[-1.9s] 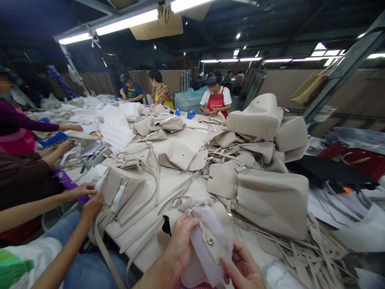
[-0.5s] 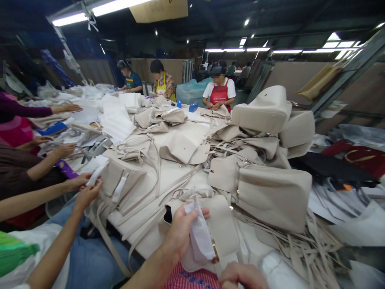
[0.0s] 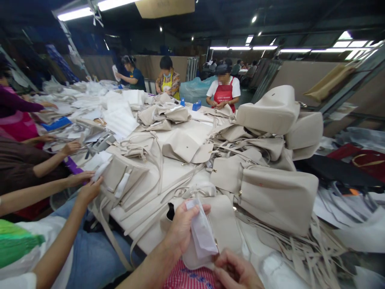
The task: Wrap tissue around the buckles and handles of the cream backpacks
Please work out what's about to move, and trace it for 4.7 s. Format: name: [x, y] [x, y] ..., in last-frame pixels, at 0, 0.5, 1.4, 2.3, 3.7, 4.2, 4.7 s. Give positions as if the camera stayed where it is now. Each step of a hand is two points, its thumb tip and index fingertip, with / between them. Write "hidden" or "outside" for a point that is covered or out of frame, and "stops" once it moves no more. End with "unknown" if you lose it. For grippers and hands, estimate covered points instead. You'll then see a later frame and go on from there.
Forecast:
white tissue sheet: [202, 231] [205, 231] [211, 241] [205, 250] [211, 248] [207, 229] [205, 232]
left hand: [202, 207]/[199, 203] [204, 208]/[202, 203] [211, 218]/[214, 217] [202, 226]/[206, 221] [212, 213]/[203, 221] [206, 204]/[198, 213] [205, 203]/[201, 212]
right hand: [211, 264]/[218, 274] [221, 257]/[225, 270] [209, 228]/[212, 235] [203, 245]/[197, 222] [205, 218]/[211, 229] [208, 249]/[212, 256] [208, 242]/[215, 252]

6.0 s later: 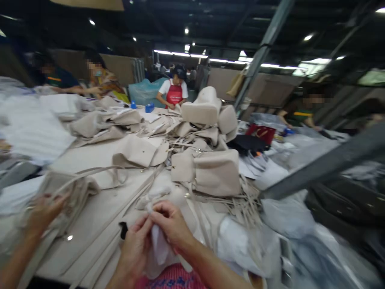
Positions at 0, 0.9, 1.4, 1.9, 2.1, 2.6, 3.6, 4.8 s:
cream backpack: [161, 229] [173, 213] [176, 216] [161, 223] [155, 233] [155, 238] stops
white tissue sheet: [158, 239] [165, 222] [168, 223] [159, 230] [154, 240] [149, 239] [143, 244] [143, 261]
piece of clear tape: hidden hidden hidden [198, 236] [157, 226] hidden hidden hidden
left hand: [158, 216]/[156, 214] [161, 206]/[161, 206] [162, 207]/[162, 206] [162, 211]/[159, 217] [158, 217]/[157, 226] [150, 225]/[152, 235] [146, 228]/[140, 239] [150, 234]/[147, 233]

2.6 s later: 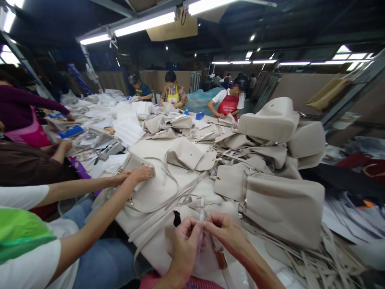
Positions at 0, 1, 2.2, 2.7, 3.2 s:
white tissue sheet: [200, 234] [194, 236] [194, 251] [223, 229] [227, 241]
left hand: [203, 222]/[202, 232] [199, 223]/[191, 230] [203, 231]/[197, 228] [173, 213]/[176, 205] [186, 210]/[198, 210]
right hand: [203, 223]/[210, 233] [195, 223]/[200, 215] [200, 221]/[194, 215] [229, 217]/[221, 218] [235, 252]/[229, 248]

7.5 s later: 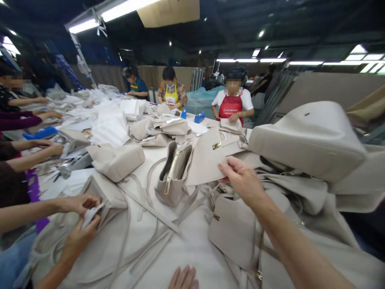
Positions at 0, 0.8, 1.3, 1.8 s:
cream backpack: [189, 165] outside outside outside
right hand: [217, 166]/[215, 170] outside outside outside

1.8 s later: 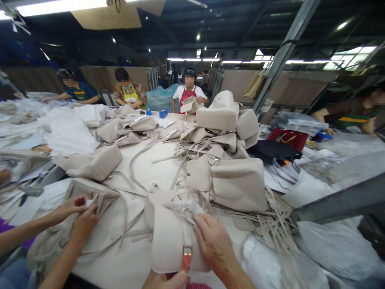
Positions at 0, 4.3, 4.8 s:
cream backpack: [174, 233] [135, 164] [135, 164]
cream backpack with tag: hidden [190, 193] [203, 218]
left hand: [188, 273]/[193, 260] [200, 202]/[200, 200] [196, 231]/[199, 224]
right hand: [199, 227]/[194, 219] [229, 213]/[211, 215] [237, 227]/[227, 216]

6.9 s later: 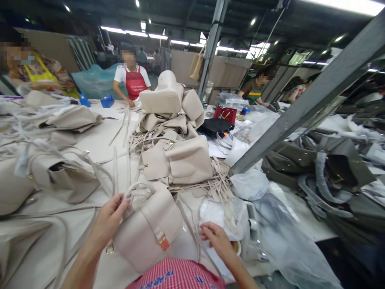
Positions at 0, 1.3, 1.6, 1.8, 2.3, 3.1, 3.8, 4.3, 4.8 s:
cream backpack with tag: [146, 226] [154, 223] [150, 226] [149, 228] [142, 231] [146, 230] [152, 232] [159, 235] [164, 246]
cream leather strap: hidden [191, 229] [203, 224] [187, 236] [160, 231] [165, 248] [177, 261] [189, 269] [193, 278]
left hand: [131, 199]/[130, 202] [144, 200]/[143, 212] [145, 199]/[147, 203] [145, 202]/[149, 206] [145, 208]/[148, 209] [160, 245]/[158, 241] [177, 263]/[176, 258] [189, 269]/[187, 257] [194, 273]/[188, 268]
right hand: [203, 227]/[198, 229] [197, 228]/[197, 218] [197, 215]/[197, 220] [177, 219]/[181, 234] [149, 218]/[153, 226] [163, 251]/[164, 256] [171, 266]/[182, 264] [185, 273]/[190, 270] [194, 277]/[197, 278]

